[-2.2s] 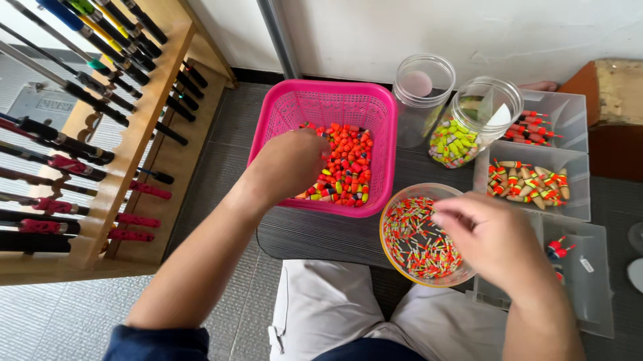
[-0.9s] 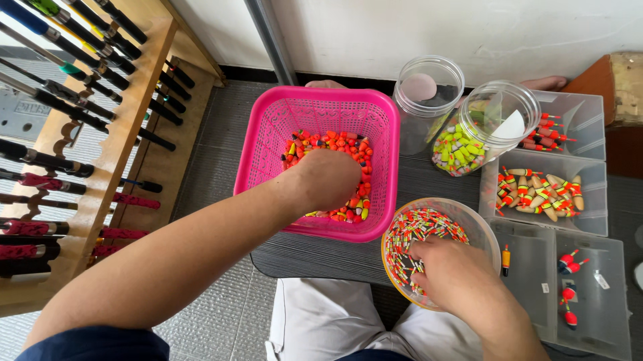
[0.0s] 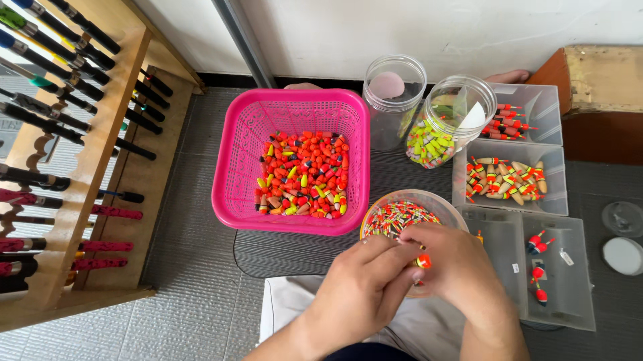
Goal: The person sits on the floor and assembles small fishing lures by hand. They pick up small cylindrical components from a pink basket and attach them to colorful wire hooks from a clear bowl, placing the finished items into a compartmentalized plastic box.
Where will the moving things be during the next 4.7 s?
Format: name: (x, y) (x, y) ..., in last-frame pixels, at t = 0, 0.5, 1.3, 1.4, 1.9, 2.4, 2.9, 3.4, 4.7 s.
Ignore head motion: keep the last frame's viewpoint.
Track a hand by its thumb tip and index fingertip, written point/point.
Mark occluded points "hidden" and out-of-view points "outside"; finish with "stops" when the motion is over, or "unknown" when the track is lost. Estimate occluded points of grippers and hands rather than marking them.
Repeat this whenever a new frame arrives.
orange-topped wooden float: (423, 262) (412, 246) (411, 241) (411, 241) (415, 248) (416, 253) (406, 242) (405, 243) (412, 252)
thin striped float stem: hidden (434, 225) (423, 241) (424, 240) (429, 251) (431, 257) hidden hidden hidden
left hand: (417, 269)/(422, 252) (410, 254)/(412, 243) (407, 250)/(411, 239) (408, 248)/(412, 237) (413, 253)/(417, 242) (415, 255)/(417, 247) (403, 249)/(407, 237) (402, 248)/(405, 237) (410, 257)/(415, 247)
right hand: (408, 281)/(404, 250) (440, 231)/(429, 229) (428, 244)/(424, 239) (434, 240)/(422, 236) (441, 249)/(439, 250) (447, 256)/(442, 259) (430, 240)/(422, 222) (426, 261)/(424, 269) (430, 245)/(426, 235)

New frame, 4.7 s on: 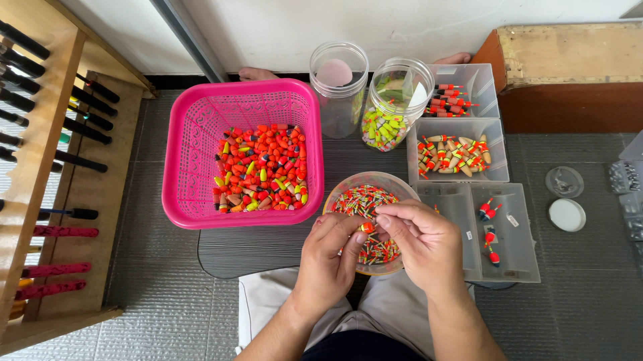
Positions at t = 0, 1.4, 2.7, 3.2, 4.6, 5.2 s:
dark gray lap table: (347, 167) (347, 167) (347, 167) (347, 167) (310, 185) (310, 185)
orange-topped wooden float: (367, 229) (368, 232) (469, 157) hidden hidden hidden
thin striped float stem: (377, 215) (378, 233) hidden hidden hidden hidden
left hand: (362, 233)/(367, 223) (365, 237)/(368, 225) (367, 242)/(362, 209) (280, 298)/(277, 272) (213, 188)/(208, 183) (222, 184)/(218, 194)
right hand: (381, 220)/(377, 211) (386, 231)/(385, 229) (504, 162)/(488, 172) (564, 196)/(561, 198) (514, 197)/(513, 187) (504, 185)/(507, 174)

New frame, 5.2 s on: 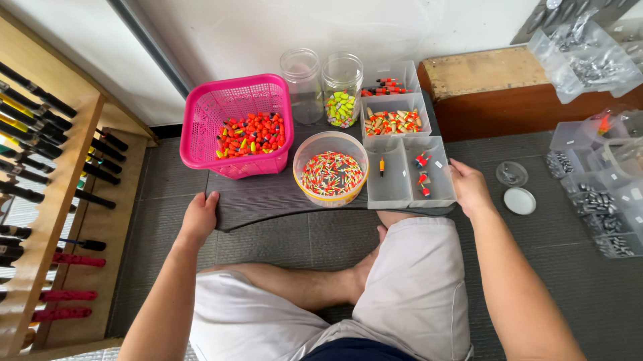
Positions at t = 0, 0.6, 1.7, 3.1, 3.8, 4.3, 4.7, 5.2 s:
dark gray lap table: (289, 186) (292, 182) (323, 139) stops
neon yellow float body: hidden hidden hidden (225, 124) (318, 144) (329, 161) (331, 164) (325, 158)
left hand: (216, 193)/(214, 204) (216, 192)/(217, 199) (207, 191)/(213, 190) (218, 122)/(227, 123) (315, 150)/(322, 135) (328, 166)/(328, 159) (332, 165)/(330, 157) (325, 160)/(320, 153)
right hand: (445, 167)/(447, 159) (439, 162)/(441, 155) (458, 173)/(451, 178) (336, 197)/(333, 200) (334, 159)/(330, 154) (336, 162)/(333, 154) (340, 161)/(335, 154) (339, 156)/(333, 152)

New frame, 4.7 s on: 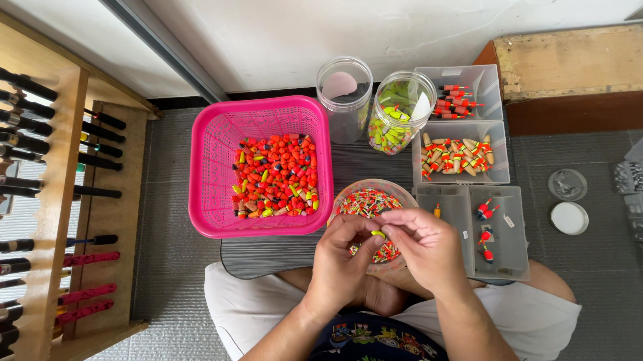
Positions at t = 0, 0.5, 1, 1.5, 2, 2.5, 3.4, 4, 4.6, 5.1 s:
neon yellow float body: (378, 235) (371, 229) (379, 230) (378, 239) (391, 244) (372, 238) (380, 236) (362, 241) (358, 236) (359, 236)
thin striped float stem: (380, 223) (387, 223) (394, 223) (389, 228) (395, 237) (401, 247) (396, 243) (398, 219) hidden hidden
left hand: (380, 239)/(379, 230) (372, 232)/(364, 216) (374, 232)/(368, 214) (389, 244)/(381, 231) (401, 249)/(407, 237) (382, 242)/(380, 234) (378, 239)/(373, 230) (360, 244)/(355, 236) (356, 239)/(352, 231) (356, 238)/(354, 232)
right hand: (388, 227)/(383, 216) (391, 230)/(383, 225) (399, 233)/(392, 213) (395, 240)/(393, 223) (413, 248)/(405, 240) (408, 252)/(409, 242) (402, 249)/(397, 230) (403, 224)/(400, 212) (373, 240)/(373, 243) (383, 239)/(385, 252)

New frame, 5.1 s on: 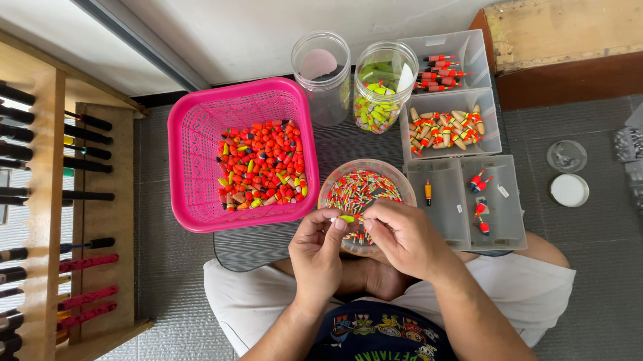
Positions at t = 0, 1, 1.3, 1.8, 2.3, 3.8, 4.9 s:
neon yellow float body: (346, 219) (348, 218) (346, 218) (348, 217) (345, 219) (363, 235) (339, 222)
thin striped float stem: hidden hidden hidden (361, 212) (360, 212) (370, 231) hidden
left hand: (343, 221)/(341, 215) (344, 219)/(343, 213) (340, 221)/(340, 214) (344, 223)/(341, 215) (340, 221)/(338, 216) (361, 238)/(360, 236) (337, 226)/(335, 221)
right hand: (370, 220)/(372, 232) (360, 223)/(357, 226) (350, 225)/(359, 232) (373, 212)/(370, 206) (371, 219)/(370, 209) (381, 233)/(381, 242) (366, 231)/(369, 236)

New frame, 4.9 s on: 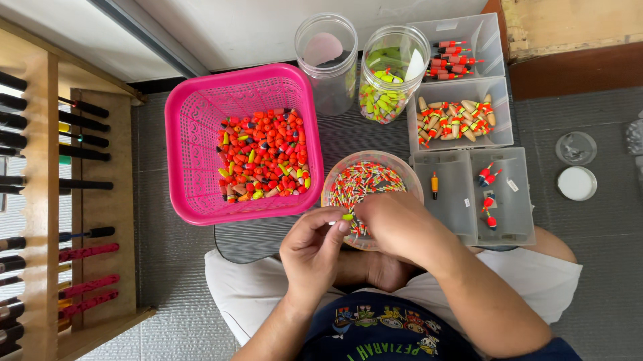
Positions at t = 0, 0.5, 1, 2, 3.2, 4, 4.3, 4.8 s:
neon yellow float body: (346, 218) (352, 216) (348, 214) (351, 216) (359, 215) (362, 222) (369, 225) (355, 219)
thin striped float stem: hidden hidden hidden (373, 206) (371, 220) (370, 223) (375, 226) (390, 189)
left hand: (344, 222)/(342, 217) (348, 220)/(346, 212) (344, 218)/(342, 211) (350, 220)/(349, 211) (352, 211)/(353, 205) (357, 222)/(356, 219) (365, 225)/(364, 221) (352, 222)/(349, 217)
right hand: (371, 226)/(374, 231) (371, 222)/(375, 226) (363, 221)/(373, 220) (380, 209)/(376, 203) (383, 220)/(380, 210) (379, 226)/(369, 218) (380, 224)/(377, 225) (400, 186)/(397, 189)

